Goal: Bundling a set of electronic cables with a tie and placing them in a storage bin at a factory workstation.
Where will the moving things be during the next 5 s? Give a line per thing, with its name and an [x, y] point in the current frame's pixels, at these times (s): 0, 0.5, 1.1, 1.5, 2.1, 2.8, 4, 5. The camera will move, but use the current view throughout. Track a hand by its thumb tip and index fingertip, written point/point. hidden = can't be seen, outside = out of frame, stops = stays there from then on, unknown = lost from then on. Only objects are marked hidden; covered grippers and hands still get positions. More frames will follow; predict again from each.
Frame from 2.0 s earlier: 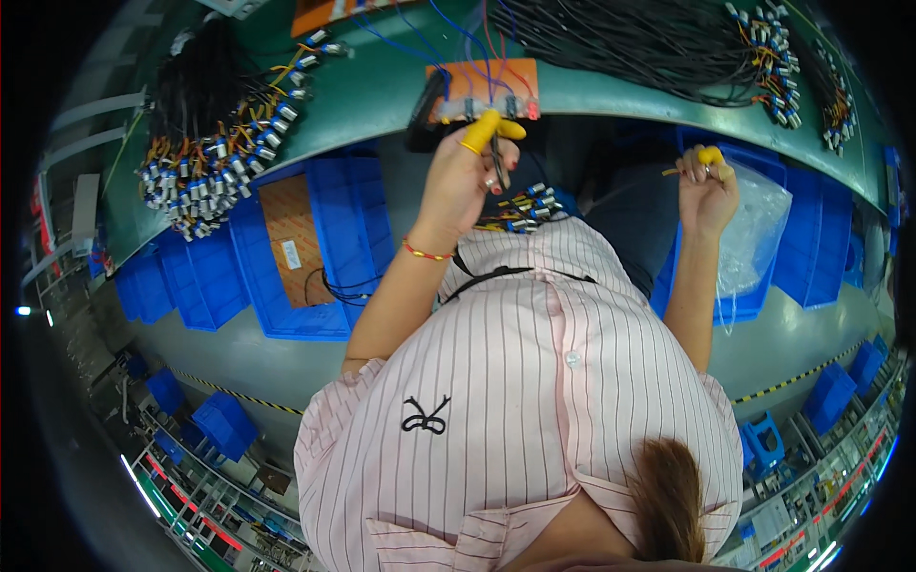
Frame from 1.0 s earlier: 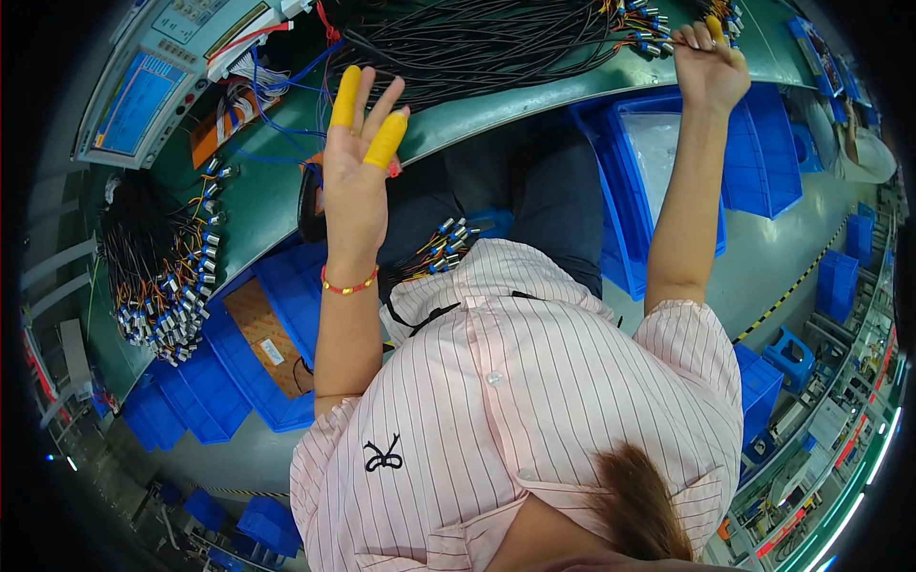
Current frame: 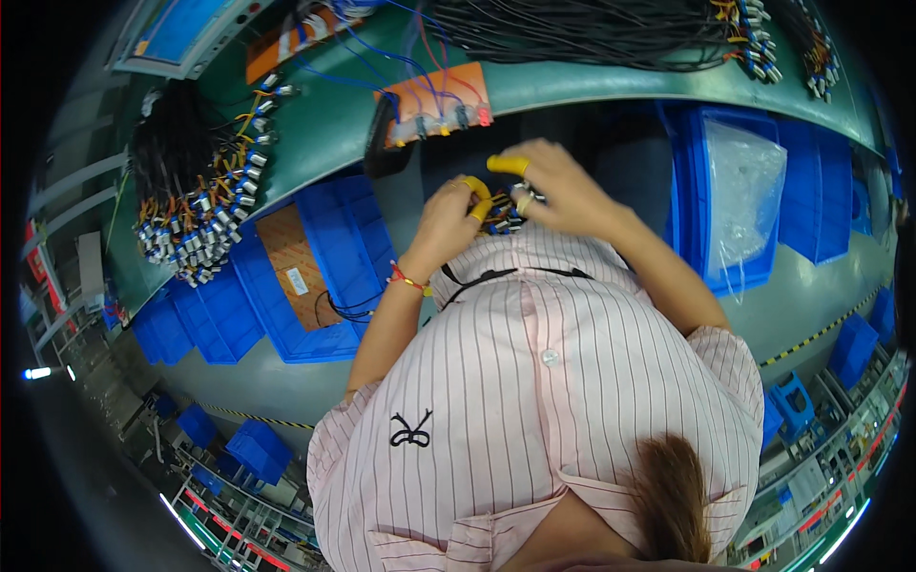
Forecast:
black cable with metal connector: [479, 212] [535, 138] [561, 205] [559, 226] [557, 232] [562, 219] [620, 54] hidden
left hand: [482, 205]/[481, 196] [458, 185]/[464, 171] [432, 164]/[454, 141] [450, 163]/[464, 153] [447, 155]/[460, 143] [451, 140]/[478, 148] [475, 211]/[477, 197] [463, 180]/[464, 164]
right hand: [523, 190]/[510, 168] [707, 120]/[691, 110] [734, 152]/[727, 151] [696, 127]/[684, 127] [691, 122]/[673, 117] [714, 141]/[710, 147] [774, 5]/outside [714, 130]/[696, 117]

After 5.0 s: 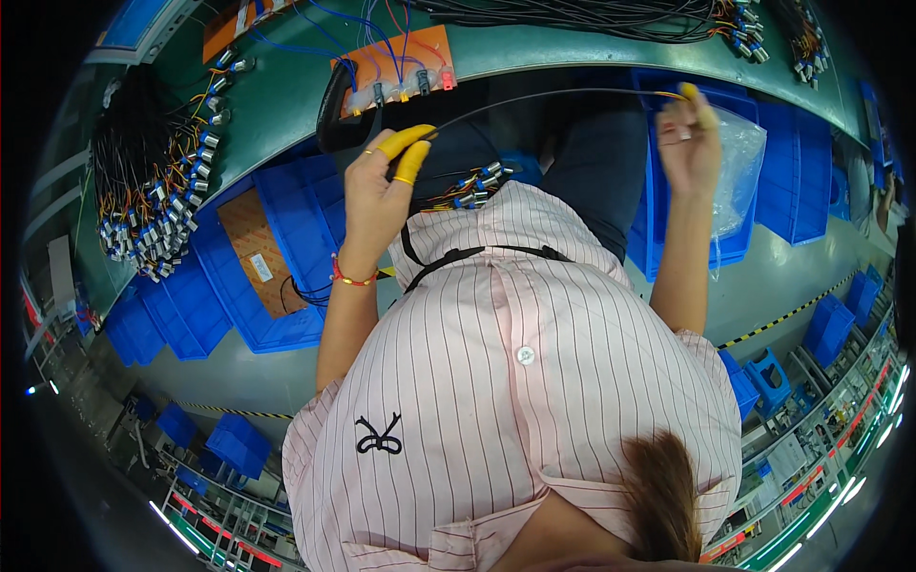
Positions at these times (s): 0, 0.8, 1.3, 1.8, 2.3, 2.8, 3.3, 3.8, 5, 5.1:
black cable with metal connector: [522, 97] [539, 171] [528, 163] [526, 170] [529, 166] [612, 78] [603, 28] [594, 18] hidden hidden
left hand: [425, 151]/[427, 134] [401, 137]/[427, 117] [404, 121]/[428, 108] [397, 112]/[420, 106] [414, 118]/[442, 129] [455, 35]/[464, 11] [457, 167]/[462, 153] [465, 199]/[462, 180] [392, 143]/[408, 115] [402, 139]/[427, 105]
right hand: [696, 104]/[678, 90] [722, 128]/[708, 116] [696, 103]/[682, 100] [690, 99]/[682, 104] [712, 128]/[704, 130] [801, 137]/[795, 116] [791, 36]/[783, 19] outside [763, 151]/[755, 137] [751, 145]/[743, 135]

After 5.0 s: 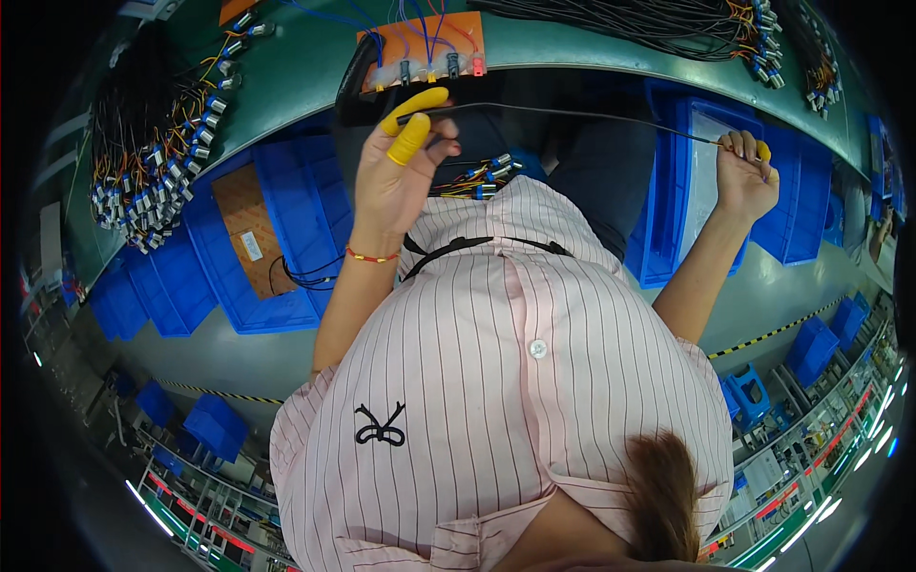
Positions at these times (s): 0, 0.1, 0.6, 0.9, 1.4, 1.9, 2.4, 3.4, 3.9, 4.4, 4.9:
black cable with metal connector: [580, 113] [575, 128] [539, 182] [537, 172] [538, 177] [543, 187] [548, 177] [632, 54] [633, 39] [638, 46] [631, 55]
left hand: [412, 124]/[430, 98] [424, 121]/[452, 90] [431, 117]/[456, 110] [429, 107]/[455, 95] [429, 106]/[449, 97] [418, 96]/[446, 89] [423, 92]/[452, 92] [496, 47]/outside [576, 95]/[577, 41] [510, 162]/[519, 140] [472, 164]/[470, 150]
right hand: [769, 171]/[763, 158] [759, 165]/[751, 155] [679, 117]/[668, 119] [680, 116]/[664, 113] [682, 113]/[665, 108] [675, 109]/[664, 109] [701, 128]/[693, 133] [826, 121]/[820, 95] [801, 68]/[792, 45] [767, 20]/[755, 4] [594, 97]/[593, 64]

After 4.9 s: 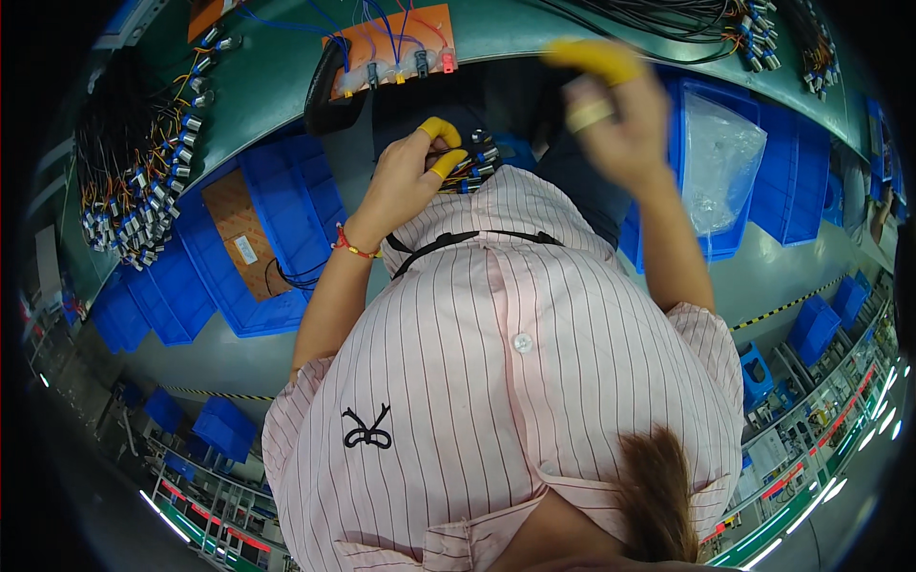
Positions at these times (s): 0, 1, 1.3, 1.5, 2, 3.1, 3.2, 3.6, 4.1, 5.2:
black cable with metal connector: hidden [551, 161] [538, 181] [533, 181] [531, 201] [597, 199] [591, 182] [630, 54] [634, 28] hidden
left hand: [455, 158]/[453, 144] [383, 116]/[419, 94] [398, 111]/[429, 101] [404, 105]/[433, 100] [397, 102]/[421, 99] [436, 135]/[455, 152] [452, 158]/[469, 176] outside [451, 168]/[460, 149] [478, 145]/[490, 158]
right hand: [578, 85]/[576, 50] [743, 142]/[730, 121] [709, 117]/[693, 111] [687, 97]/[668, 96] [679, 90]/[660, 86] [775, 163]/[769, 129] [776, 159]/[771, 126] [829, 156]/[832, 132] [812, 65]/[806, 43] [492, 151]/[478, 123]

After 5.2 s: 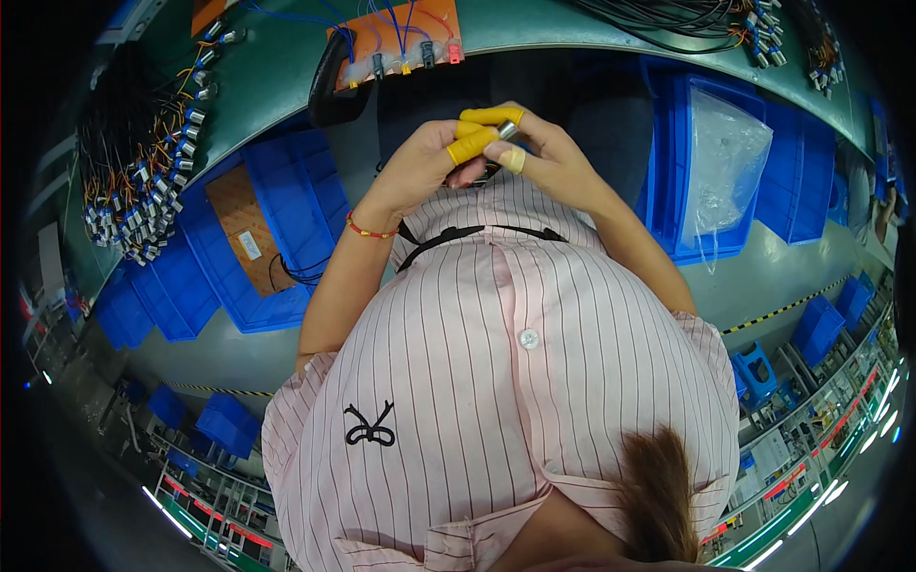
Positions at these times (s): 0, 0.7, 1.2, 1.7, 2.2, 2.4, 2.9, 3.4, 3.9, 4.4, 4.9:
black cable with metal connector: [465, 160] [549, 87] [551, 138] [546, 150] [545, 161] [544, 154] [547, 147] [565, 173] [629, 27] [632, 23] hidden
left hand: [482, 139]/[494, 152] [382, 119]/[396, 93] [399, 109]/[430, 95] [397, 99]/[428, 92] [397, 96]/[421, 91] [399, 91]/[423, 87] [396, 79]/[433, 78] [446, 131]/[474, 146] [515, 13]/outside [442, 178]/[444, 161] [452, 170]/[450, 157]
right hand: [496, 144]/[482, 117] [766, 151]/[759, 130] [741, 126]/[729, 120] [731, 115]/[710, 90] [726, 109]/[704, 83] [725, 104]/[702, 79] [731, 127]/[724, 125] [764, 137]/[755, 134] [821, 109]/[818, 89] unknown

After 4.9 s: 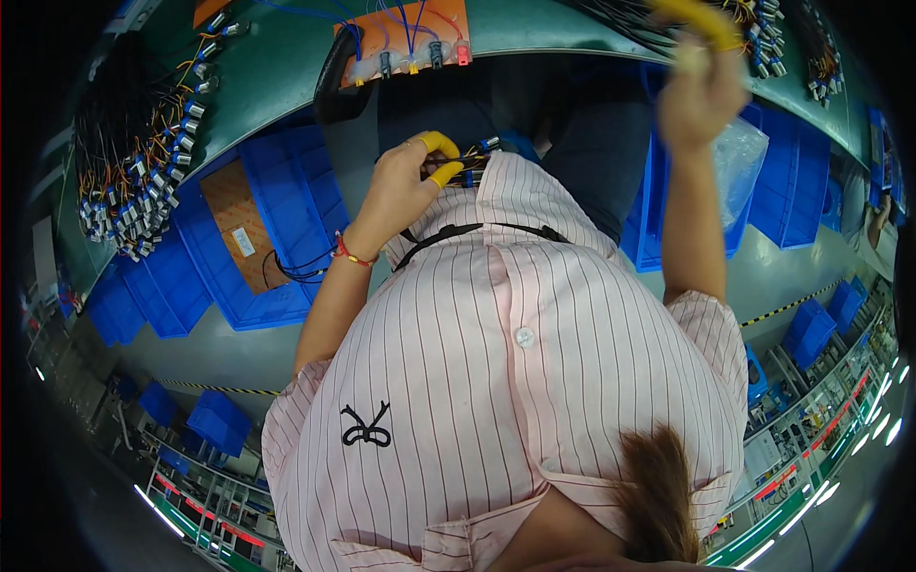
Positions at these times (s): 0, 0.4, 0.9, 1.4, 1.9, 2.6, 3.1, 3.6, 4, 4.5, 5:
black cable with metal connector: [422, 169] [460, 102] [550, 89] [555, 183] [550, 192] [550, 195] [556, 187] [637, 73] [632, 35] [633, 24] hidden
left hand: [451, 171]/[449, 158] [422, 132]/[422, 110] [383, 115]/[400, 88] [403, 107]/[427, 90] [406, 101]/[428, 90] [395, 89]/[427, 88] [419, 105]/[443, 117] [502, 3]/outside [488, 111]/[504, 95] [466, 157]/[463, 142] [493, 142]/[490, 124]
right hand: [660, 33]/outside [624, 90]/[610, 76] [749, 146]/[740, 125] [727, 121]/[716, 118] [718, 110]/[699, 99] [711, 105]/[698, 102] [727, 130]/[716, 127] [810, 149]/[805, 129] [805, 81]/[798, 54] unknown

